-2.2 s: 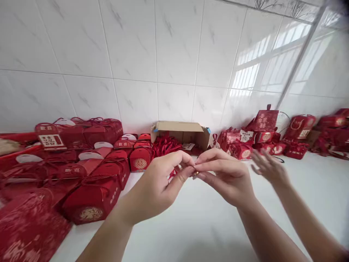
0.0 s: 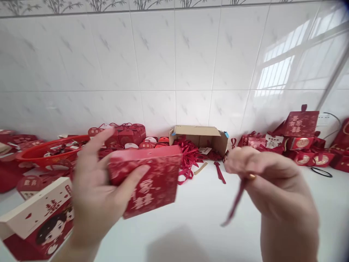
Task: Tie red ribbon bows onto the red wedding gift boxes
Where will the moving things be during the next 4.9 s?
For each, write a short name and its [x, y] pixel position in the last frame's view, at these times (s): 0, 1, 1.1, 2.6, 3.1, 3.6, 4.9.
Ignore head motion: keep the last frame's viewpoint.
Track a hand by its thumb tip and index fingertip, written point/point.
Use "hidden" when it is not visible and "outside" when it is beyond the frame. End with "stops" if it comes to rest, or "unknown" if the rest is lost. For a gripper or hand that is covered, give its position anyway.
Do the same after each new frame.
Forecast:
red patterned gift box with gold characters: [148, 180] [198, 165] [198, 165] [220, 158] [201, 172] [204, 168] [207, 168]
short red handle strap: [236, 200] [203, 165] [203, 165] [205, 151] [177, 151] [193, 167] [193, 168]
left hand: [158, 164]/[125, 124] [195, 149]/[193, 153] [195, 150]/[193, 153] [195, 162]/[191, 155] [170, 143]/[163, 132] [192, 164]/[204, 161] [192, 162]/[202, 168]
right hand: [246, 178]/[251, 174] [207, 157]/[208, 152] [207, 157]/[209, 152] [230, 143]/[243, 141] [206, 172]/[215, 165] [207, 174]/[214, 168] [209, 176]/[219, 170]

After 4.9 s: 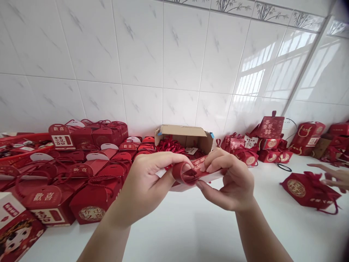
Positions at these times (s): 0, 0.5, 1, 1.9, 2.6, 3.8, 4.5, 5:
red patterned gift box with gold characters: [197, 173] [202, 169] [208, 168] [203, 178] [178, 181] [258, 175] stops
short red handle strap: [183, 173] [187, 181] [192, 188] [193, 183] [178, 157] [276, 180] stops
cream and red gift box with cartoon couple: [16, 229] [16, 229] [16, 229] [16, 229] [16, 229] [16, 229] [111, 215] [178, 164]
left hand: [182, 167]/[193, 174] [185, 177]/[200, 179] [191, 175]/[205, 180] [190, 175]/[196, 167] [179, 158]/[173, 145] unknown
right hand: [200, 182]/[211, 176] [200, 178]/[211, 172] [204, 177]/[211, 171] [201, 180]/[201, 178] [185, 172]/[187, 166] [116, 208]/[116, 175] [123, 189]/[132, 185] [187, 142]/[195, 132]

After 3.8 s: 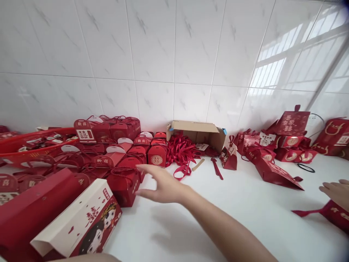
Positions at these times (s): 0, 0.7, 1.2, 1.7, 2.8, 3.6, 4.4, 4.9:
cream and red gift box with cartoon couple: [85, 224] [138, 201] [196, 158] [187, 160] [167, 152] [178, 171] [184, 228] [186, 233]
gold handle strap: [198, 164] [198, 164] hidden hidden [193, 164] [203, 148] [216, 175] [210, 185]
right hand: [137, 196]/[135, 166] [145, 178]/[151, 175] [205, 136]/[212, 126] [200, 138]/[205, 130] [192, 161]/[190, 159] [207, 140]/[205, 137] [221, 169]/[225, 167] [219, 175]/[219, 175]

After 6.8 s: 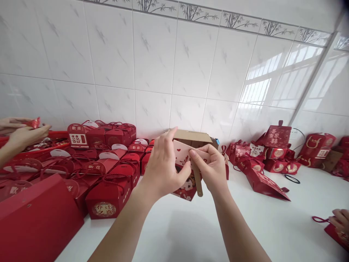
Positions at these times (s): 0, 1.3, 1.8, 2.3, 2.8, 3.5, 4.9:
cream and red gift box with cartoon couple: [184, 171] [202, 211] [206, 208] [202, 196] [198, 186] [185, 184] [195, 163]
gold handle strap: [198, 180] [172, 174] [190, 162] [199, 166] [187, 177] [201, 192] [204, 205]
right hand: [192, 152]/[197, 157] [199, 194]/[200, 191] [214, 180]/[215, 175] [210, 179]/[213, 178] [202, 181]/[200, 182] [207, 182]/[205, 184] [204, 179]/[208, 187]

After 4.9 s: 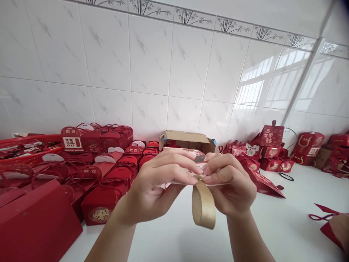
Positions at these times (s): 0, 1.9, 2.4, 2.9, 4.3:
cream and red gift box with cartoon couple: [194, 164] [241, 171] stops
gold handle strap: [203, 205] [245, 157] stops
red strap with flower-shaped end: hidden [210, 176] [207, 175] [199, 161] [184, 162]
right hand: [203, 180]/[207, 187] [310, 186]/[298, 182] [215, 173]/[214, 170] [201, 160]/[200, 159] [187, 160]/[184, 157]

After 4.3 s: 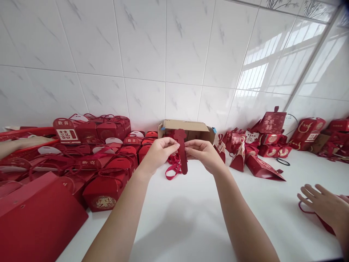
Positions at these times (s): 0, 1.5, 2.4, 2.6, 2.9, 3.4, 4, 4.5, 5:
red strap with flower-shaped end: [182, 151] [181, 150] [184, 138] [180, 139] [183, 137] [181, 131] [181, 130] stops
left hand: [182, 144]/[180, 148] [181, 142]/[180, 146] [175, 133]/[179, 137] [179, 135]/[179, 136] [172, 132]/[172, 132] [166, 128]/[165, 127] [166, 127]/[164, 126] stops
right hand: [185, 148]/[182, 146] [184, 149]/[181, 148] [188, 144]/[187, 141] [187, 145]/[184, 142] [190, 143]/[190, 137] [198, 141]/[199, 133] [201, 142]/[204, 131] [209, 134]/[206, 129] [212, 133]/[210, 129]

